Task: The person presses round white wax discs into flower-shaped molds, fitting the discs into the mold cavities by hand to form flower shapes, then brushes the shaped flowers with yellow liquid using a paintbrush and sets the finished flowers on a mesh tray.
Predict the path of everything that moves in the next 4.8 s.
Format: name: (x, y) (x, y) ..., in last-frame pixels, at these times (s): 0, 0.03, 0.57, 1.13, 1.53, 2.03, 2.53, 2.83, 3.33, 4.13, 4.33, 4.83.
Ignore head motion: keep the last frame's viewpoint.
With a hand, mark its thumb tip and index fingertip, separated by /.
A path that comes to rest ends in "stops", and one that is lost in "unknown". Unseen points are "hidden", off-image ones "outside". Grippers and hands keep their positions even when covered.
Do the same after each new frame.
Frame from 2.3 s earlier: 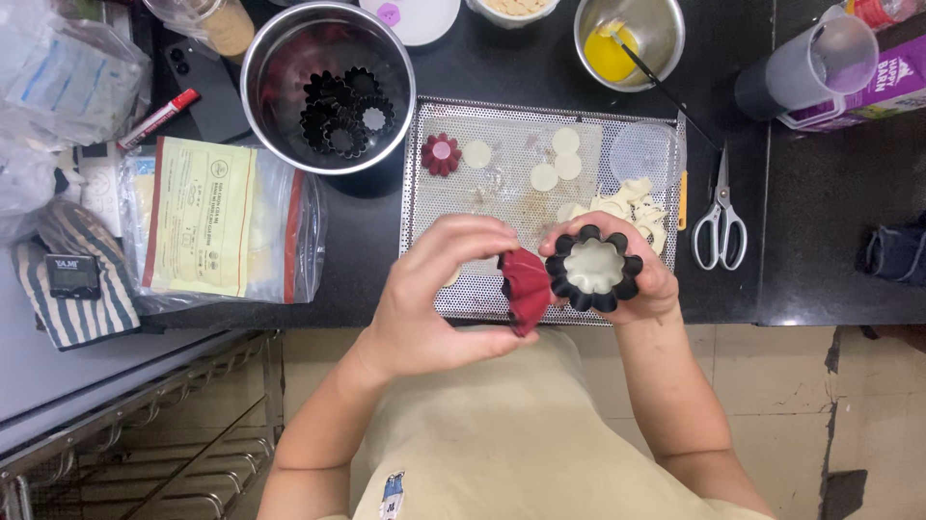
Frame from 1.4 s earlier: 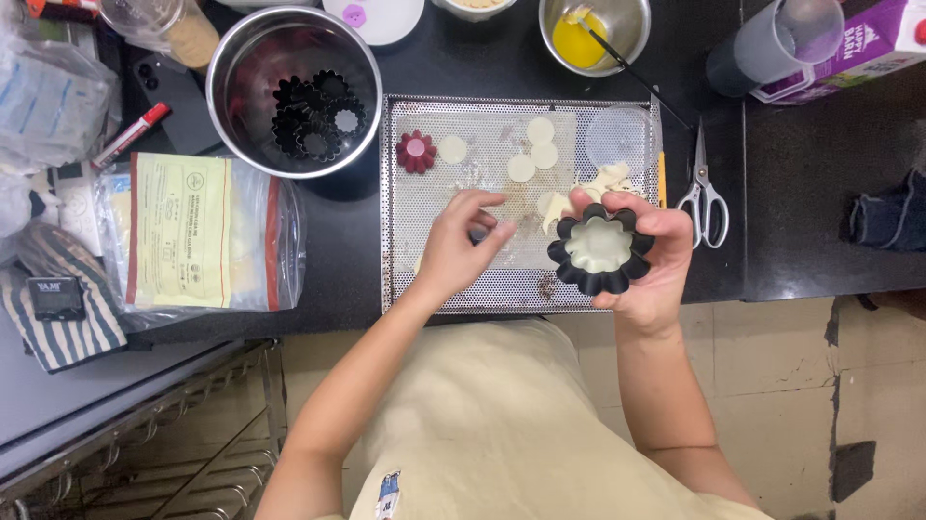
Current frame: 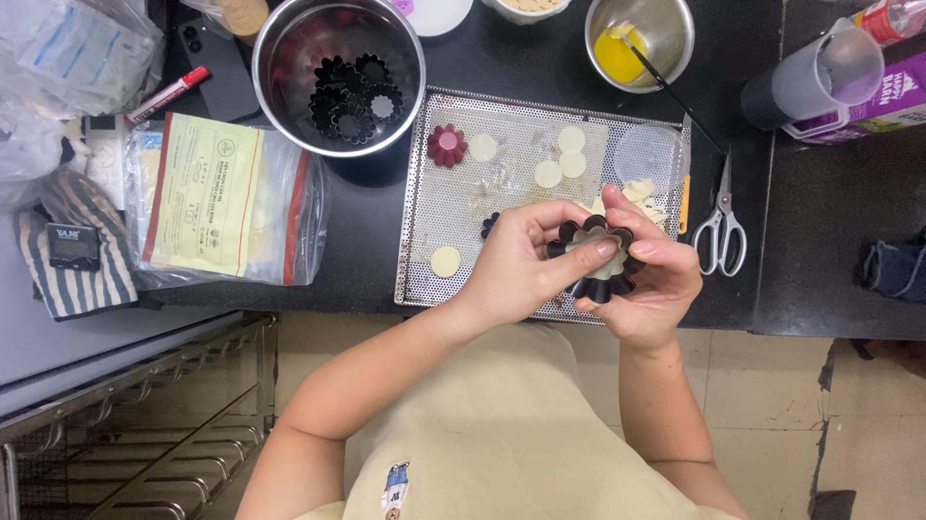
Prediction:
red fluted flower mold: (492, 225) (492, 225) (505, 233) (532, 221) (566, 256) (568, 261) (564, 261) (561, 263) (561, 256) (541, 248) (547, 256) (566, 261)
black and red flower mold lined with a white disc: (595, 259) (594, 259) (643, 240) (619, 247) (593, 260) (585, 264) (591, 266) (587, 266) (580, 258) (579, 255) (573, 253) (585, 260)
left hand: (608, 250)/(612, 236) (608, 249)/(612, 236) (491, 245)/(508, 213) (536, 255)/(536, 198) (575, 299)/(581, 217) (573, 306)/(570, 227) (566, 296)/(572, 238) (565, 292)/(569, 242) (563, 290)/(558, 211) (542, 265)/(545, 208) (535, 283)/(544, 203) (556, 289)/(572, 216)
right hand: (573, 307)/(632, 246) (573, 306)/(632, 246) (667, 273)/(666, 204) (609, 279)/(638, 219) (569, 290)/(594, 234) (564, 299)/(581, 242) (563, 302)/(582, 239) (558, 303)/(583, 240) (559, 292)/(575, 236) (558, 290)/(574, 228) (556, 286)/(564, 226) (563, 292)/(581, 236)

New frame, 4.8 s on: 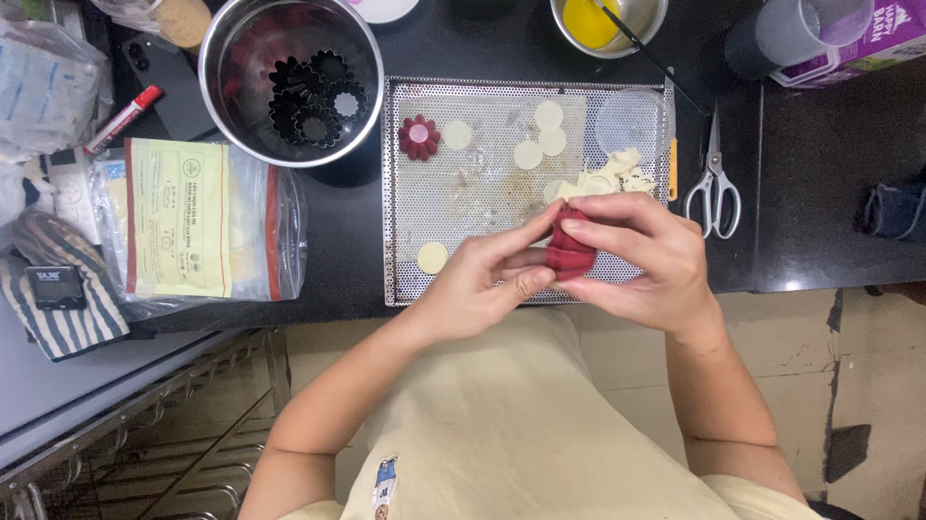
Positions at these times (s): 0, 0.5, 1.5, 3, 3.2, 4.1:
red fluted flower mold: (556, 246) (551, 250) (521, 257) hidden hidden hidden
black and red flower mold lined with a white disc: (574, 243) (570, 250) (634, 247) (573, 229) stops
left hand: (548, 274)/(557, 197) (547, 270)/(551, 214) (486, 267)/(510, 208) (581, 229)/(575, 211) stops
right hand: (555, 276)/(567, 220) (554, 288)/(560, 223) (667, 293)/(662, 211) (554, 277)/(613, 226) stops

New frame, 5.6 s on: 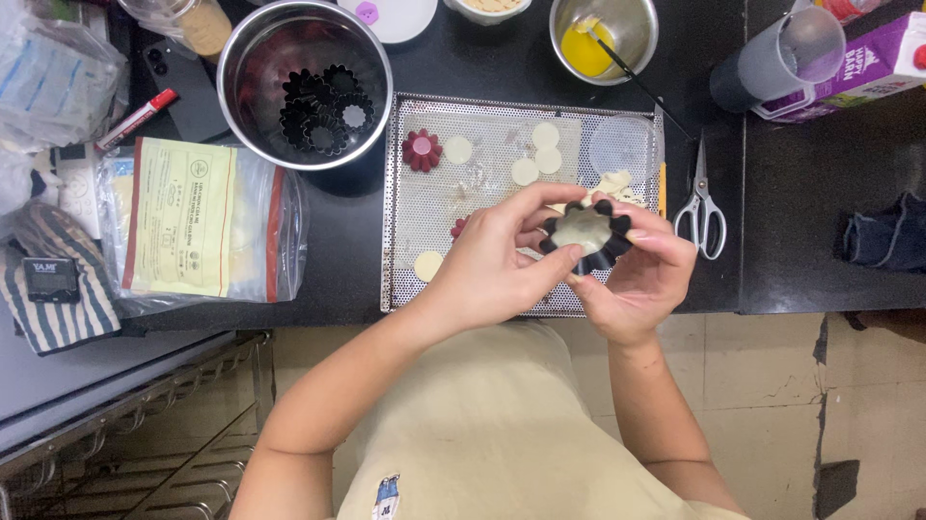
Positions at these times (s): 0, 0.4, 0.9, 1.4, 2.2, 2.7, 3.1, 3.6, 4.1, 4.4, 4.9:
black and red flower mold lined with a white disc: (586, 237) (576, 233) (584, 246) (577, 218) (570, 276) (533, 259) (527, 241) stops
round white wax disc: (457, 149) (457, 149) (457, 149) (457, 149) (457, 149) (457, 149) (457, 149) (461, 165) (474, 180) (481, 188) (476, 189)
fan paintbrush with black handle: (638, 81) (638, 81) (638, 81) (638, 81) (638, 81) (638, 81) (638, 81) (675, 58) (697, 80) (696, 85) (739, 145)
left hand: (571, 255)/(579, 201) (582, 238)/(582, 208) (589, 240)/(589, 230) (550, 237)/(540, 213) (521, 286)/(516, 279) (461, 272)/(466, 242) (447, 204)/(451, 174) (452, 173)/(443, 159) (477, 181)/(477, 176) (474, 182)/(468, 180) (466, 183)/(461, 183)
right hand: (560, 274)/(632, 238) (546, 259)/(641, 233) (547, 269)/(634, 245) (539, 253)/(610, 212) (536, 320)/(568, 283) (504, 301)/(527, 263) (608, 182)/(641, 167) (685, 76)/(675, 71) (746, 132)/(731, 129) (743, 153)/(730, 142) (764, 179)/(756, 173)

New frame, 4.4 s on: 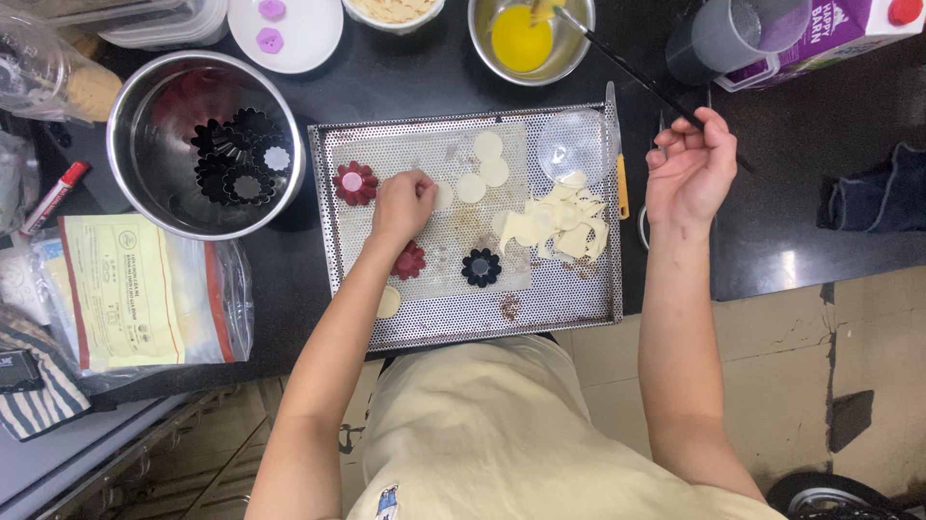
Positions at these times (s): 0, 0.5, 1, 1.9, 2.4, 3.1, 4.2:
fan paintbrush with black handle: (641, 79) (694, 144) (747, 209) (746, 286) (745, 289) (747, 299) (763, 298)
left hand: (437, 183)/(432, 181) (431, 183)/(426, 184) (429, 187)/(422, 182) (524, 235)/(483, 195) (560, 208)/(508, 185) (574, 233)/(573, 222) (580, 253)/(565, 239)
right hand: (717, 122)/(703, 111) (741, 150)/(732, 143) (871, 264)/(833, 264) (920, 413)/(887, 370) (915, 429)/(896, 383) (914, 424)/(888, 381) outside/(883, 385)

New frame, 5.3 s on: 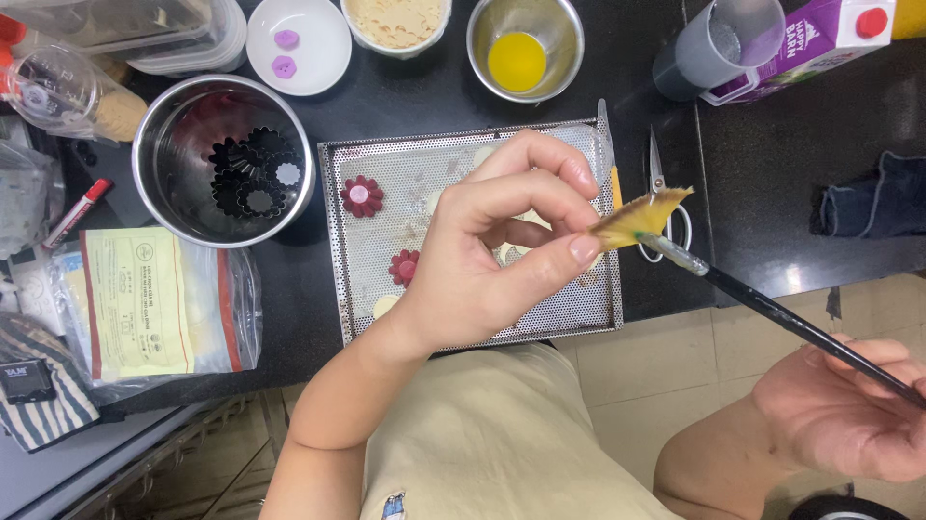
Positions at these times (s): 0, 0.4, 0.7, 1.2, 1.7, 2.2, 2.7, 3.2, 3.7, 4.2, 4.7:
left hand: (591, 247)/(587, 243) (597, 248)/(581, 250) (598, 236)/(574, 224) (591, 232)/(588, 221) (588, 236)/(578, 229) (584, 237)/(578, 232) (574, 240)/(572, 237) (591, 240)/(585, 224) (597, 240)/(585, 236) (599, 232)/(589, 216) (601, 229)/(591, 223)

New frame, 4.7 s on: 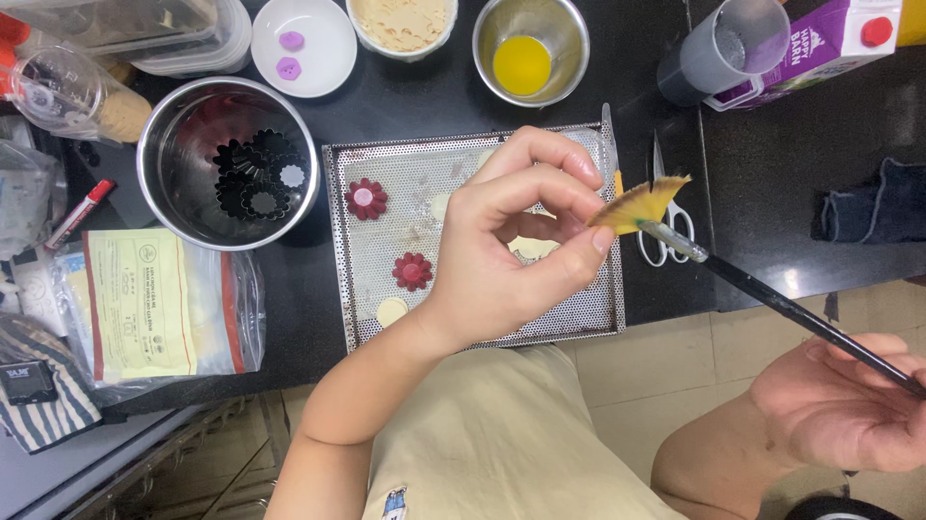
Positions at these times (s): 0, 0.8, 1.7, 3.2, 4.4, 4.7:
left hand: (608, 237)/(597, 231) (604, 244)/(595, 230) (602, 243)/(596, 231) (590, 235)/(581, 215) (594, 205)/(583, 194) (584, 200)/(589, 187)

